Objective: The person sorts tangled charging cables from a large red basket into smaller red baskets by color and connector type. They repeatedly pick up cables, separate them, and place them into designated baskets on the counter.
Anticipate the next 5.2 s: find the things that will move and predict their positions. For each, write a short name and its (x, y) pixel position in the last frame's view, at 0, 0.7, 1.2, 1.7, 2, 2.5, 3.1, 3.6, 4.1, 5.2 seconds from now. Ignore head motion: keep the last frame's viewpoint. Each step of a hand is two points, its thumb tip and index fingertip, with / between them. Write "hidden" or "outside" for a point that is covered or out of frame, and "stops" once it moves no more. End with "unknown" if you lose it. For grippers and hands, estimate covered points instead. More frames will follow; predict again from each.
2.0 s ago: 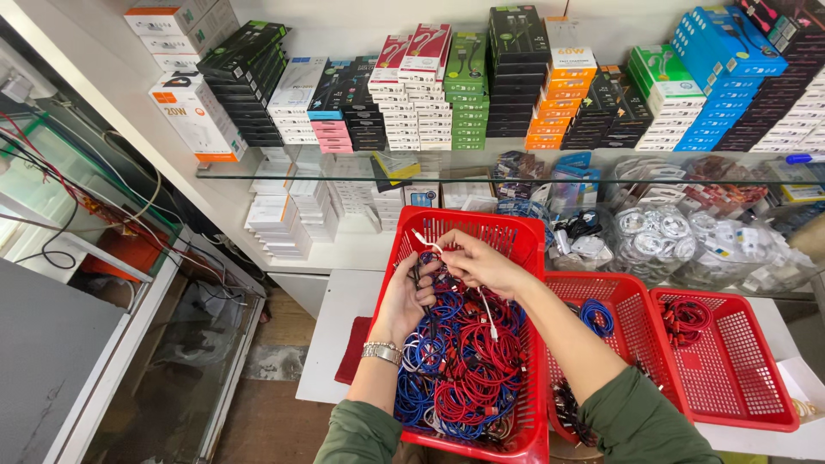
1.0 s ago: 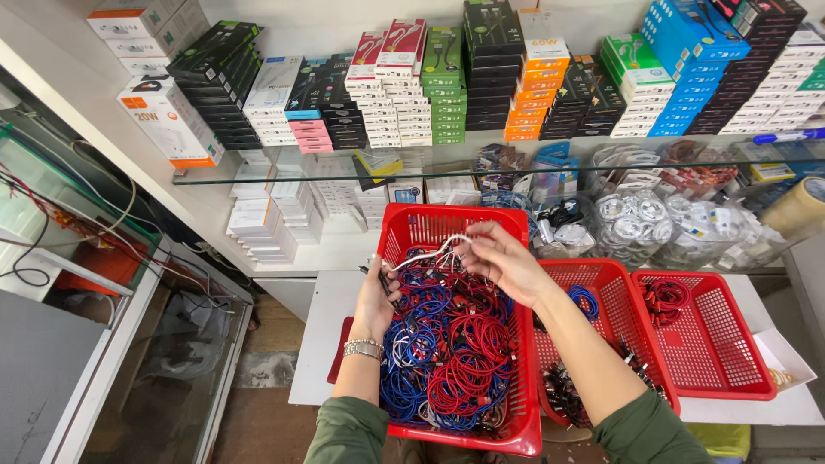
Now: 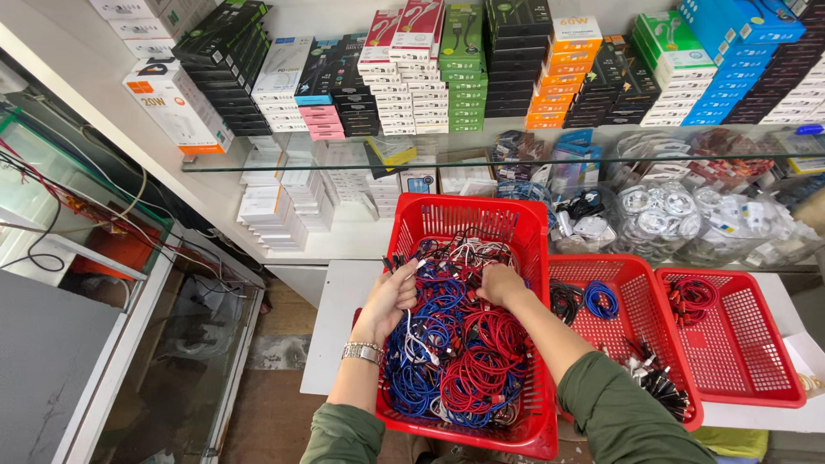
bundle of short black and white cables: (400, 284) (416, 284) (396, 262) (431, 259) (401, 270) (395, 275) (415, 267) (435, 283) (409, 284) (412, 274)
short white cable: (409, 320) (432, 305) (426, 281) (437, 303) (416, 295) (407, 302) (426, 291) (442, 307) (427, 300) (426, 295)
short black cable: (490, 264) (458, 218) (454, 281) (444, 263) hidden hidden hidden hidden hidden hidden
short black cable: hidden hidden hidden hidden hidden (486, 247) (454, 205) (439, 200) (439, 281) hidden
left hand: (416, 266)/(405, 279) (408, 256)/(429, 255) (377, 242)/(391, 244) (436, 248)/(443, 263) (388, 240)/(397, 250) (396, 252)/(400, 260) (416, 242)/(428, 249) (432, 259)/(450, 265) (387, 254)/(398, 261) (412, 250)/(424, 253)
right hand: (480, 291)/(489, 290) (462, 212)/(461, 217) (489, 288)/(485, 296) (436, 240)/(423, 232) (414, 278)/(407, 295) (478, 262)/(483, 243) (459, 198)/(455, 206) (444, 186)/(436, 196) (459, 275)/(456, 281) (498, 187)/(487, 194)

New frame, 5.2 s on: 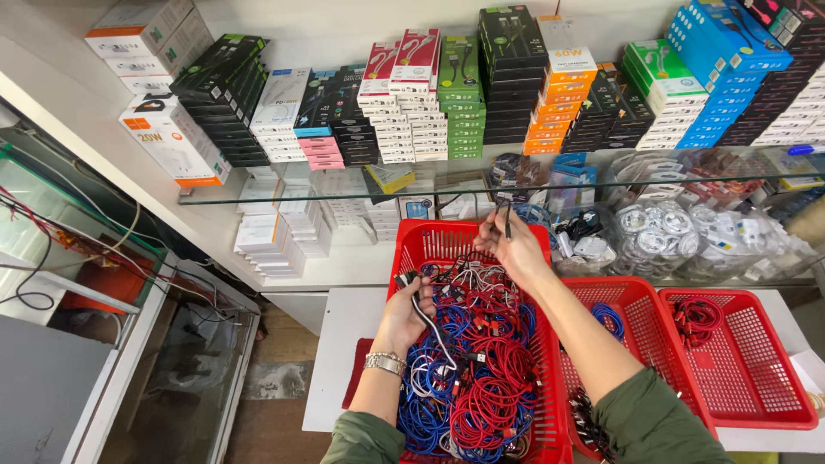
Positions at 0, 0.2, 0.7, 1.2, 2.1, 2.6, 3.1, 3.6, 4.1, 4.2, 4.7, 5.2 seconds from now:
bundle of short black and white cables: (416, 303) (421, 299) (408, 297) (437, 296) (400, 293) (420, 303) (410, 300) (411, 302) (401, 299) (399, 300) (400, 300) (408, 302)
short white cable: (431, 324) (438, 322) (427, 320) (447, 327) (423, 313) (436, 324) (421, 313) (419, 307) (416, 327) (413, 325) (418, 325) (429, 325)
short black cable: (490, 235) (468, 272) (448, 311) (445, 286) hidden hidden hidden hidden hidden hidden hidden hidden
short black cable: hidden hidden hidden hidden (466, 310) (424, 300) hidden hidden hidden hidden hidden hidden
short black cable: hidden hidden hidden hidden hidden hidden hidden hidden (451, 281) (445, 284) (446, 261) (410, 291)
left hand: (415, 278)/(427, 281) (413, 272)/(434, 268) (394, 271)/(412, 263) (437, 273)/(452, 282) (392, 269)/(403, 275) (411, 276)/(423, 274) (400, 280)/(416, 274) (390, 278)/(403, 284) (397, 274)/(406, 285) (395, 275)/(404, 286) (392, 274)/(402, 283) (395, 270)/(408, 280)
right hand: (501, 215)/(490, 222) (466, 260)/(457, 271) (461, 319)/(455, 329) (444, 279)/(443, 276) (495, 309)/(486, 315) (419, 297)/(424, 291) (413, 289)/(412, 284) (433, 324)/(431, 309) (457, 280)/(452, 277) (453, 286)/(443, 283) (449, 261)/(448, 256) (413, 293)/(418, 287)

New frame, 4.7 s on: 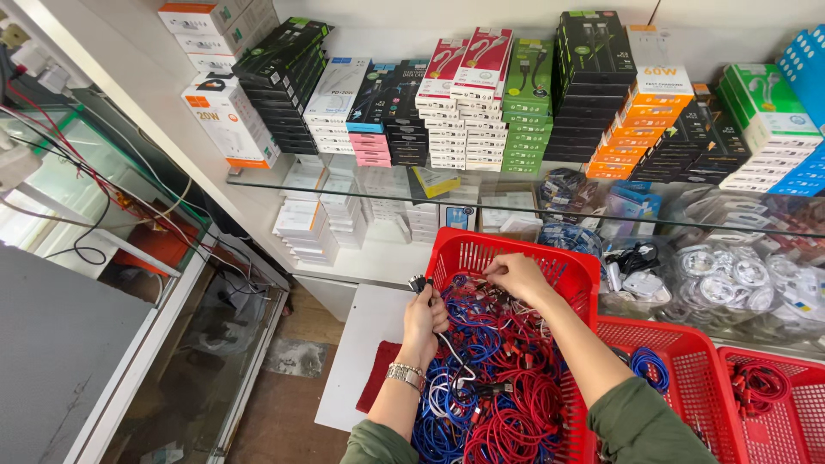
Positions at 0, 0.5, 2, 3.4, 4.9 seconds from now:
short white cable: (446, 343) (459, 347) (448, 339) (453, 351) (435, 329)
short black cable: (485, 278) (445, 310) hidden hidden hidden
left hand: (426, 284)/(435, 296) (431, 282)/(443, 296) (419, 290)/(427, 299) (433, 289)/(442, 299) (411, 295)/(424, 304)
right hand: (488, 279)/(488, 274) (449, 316)/(455, 310) (484, 356)/(483, 346) (483, 270)/(472, 246) (456, 358)/(448, 336)

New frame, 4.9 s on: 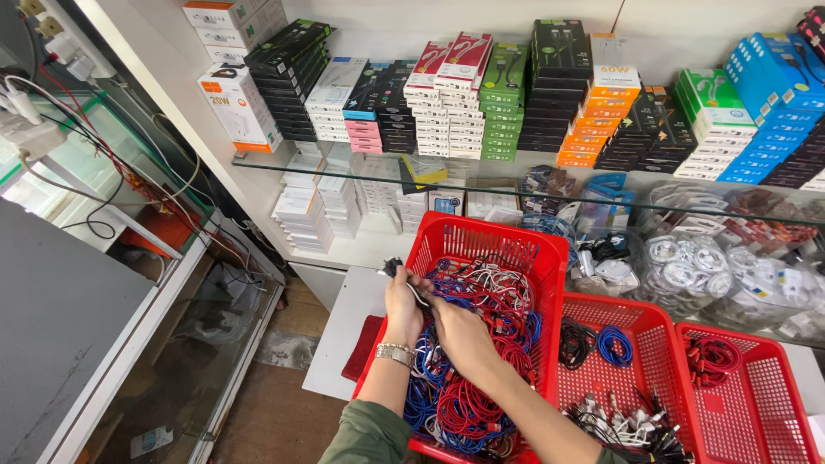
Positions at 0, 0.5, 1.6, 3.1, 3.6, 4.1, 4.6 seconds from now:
bundle of short black and white cables: (415, 293) (403, 300) (421, 302) (430, 278) (428, 281) (407, 307) (407, 305)
short white cable: (419, 298) (421, 320) hidden hidden hidden hidden hidden
short black cable: hidden hidden (483, 228) (450, 272) hidden hidden hidden
left hand: (398, 267)/(409, 275) (391, 270)/(400, 278) (417, 272)/(425, 282) (431, 267)/(442, 275) (429, 273)/(439, 273) (379, 275)/(389, 280) (404, 276)/(410, 288)
right hand: (434, 311)/(428, 294) (489, 319)/(484, 310) (474, 216)/(486, 222) (461, 272)/(466, 273) (440, 285)/(446, 281) (447, 337)/(439, 319) (489, 281)/(490, 274)

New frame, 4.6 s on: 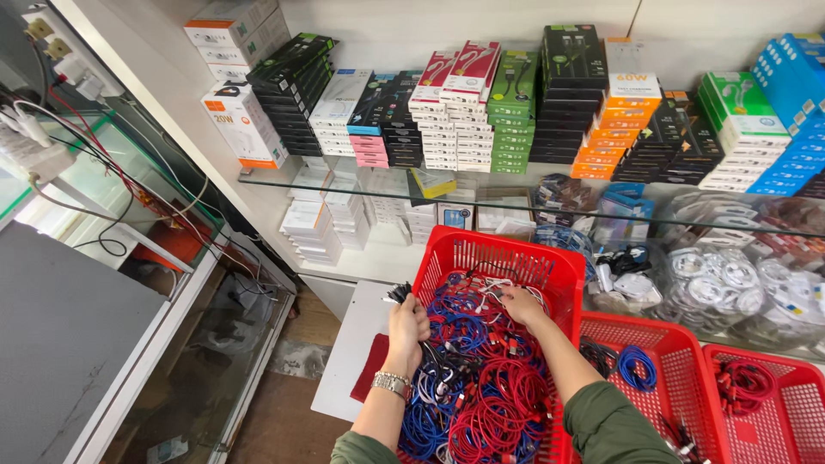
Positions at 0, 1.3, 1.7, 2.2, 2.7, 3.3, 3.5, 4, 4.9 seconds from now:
bundle of short black and white cables: (414, 325) (457, 310) (446, 297) (438, 306) (447, 296) (439, 301) (436, 318) (430, 337) (428, 316)
short black cable: (500, 295) (481, 272) (460, 293) (472, 274) hidden hidden hidden hidden hidden
left hand: (411, 294)/(417, 307) (463, 289)/(469, 302) (446, 281)/(457, 287) (428, 278)/(438, 287) (446, 274)/(451, 289) (442, 271)/(447, 281) (422, 270)/(431, 281) (407, 282)/(415, 292) (429, 286)/(434, 295)
right hand: (500, 295)/(501, 288) (484, 265)/(474, 263) (460, 290)/(453, 293) (480, 263)/(473, 268) (485, 303)/(496, 279) (447, 301)/(440, 301) (428, 345)/(432, 338) (449, 382)/(458, 364) (487, 263)/(482, 257)

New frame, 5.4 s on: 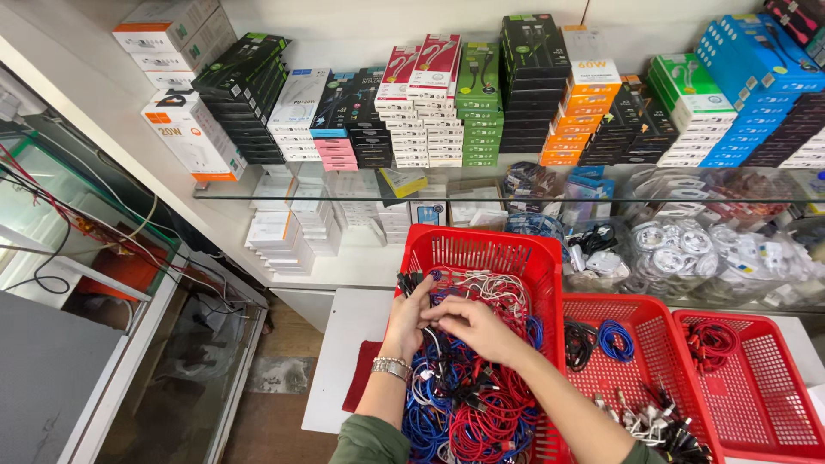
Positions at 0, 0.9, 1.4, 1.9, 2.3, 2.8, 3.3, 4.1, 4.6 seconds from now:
bundle of short black and white cables: (425, 322) (409, 328) (429, 310) (431, 319) (434, 317) (422, 323) (428, 306) (424, 334) (419, 319)
short black cable: hidden (468, 361) (444, 280) (493, 236) (454, 301) (491, 262) (444, 289) hidden hidden
left hand: (428, 277)/(420, 296) (408, 284)/(416, 284) (440, 290)/(447, 290) (445, 295)/(455, 298) (439, 287)/(448, 290) (423, 283)/(434, 291) (422, 270)/(433, 281) (386, 275)/(397, 287) (415, 282)/(420, 296)
right hand: (442, 324)/(427, 318) (477, 370)/(468, 357) (453, 277)/(448, 271) (520, 211)/(524, 213) (474, 314)/(472, 294) (490, 251)/(491, 252) (447, 299)/(453, 274) (448, 383)/(440, 368) (493, 296)/(494, 289)

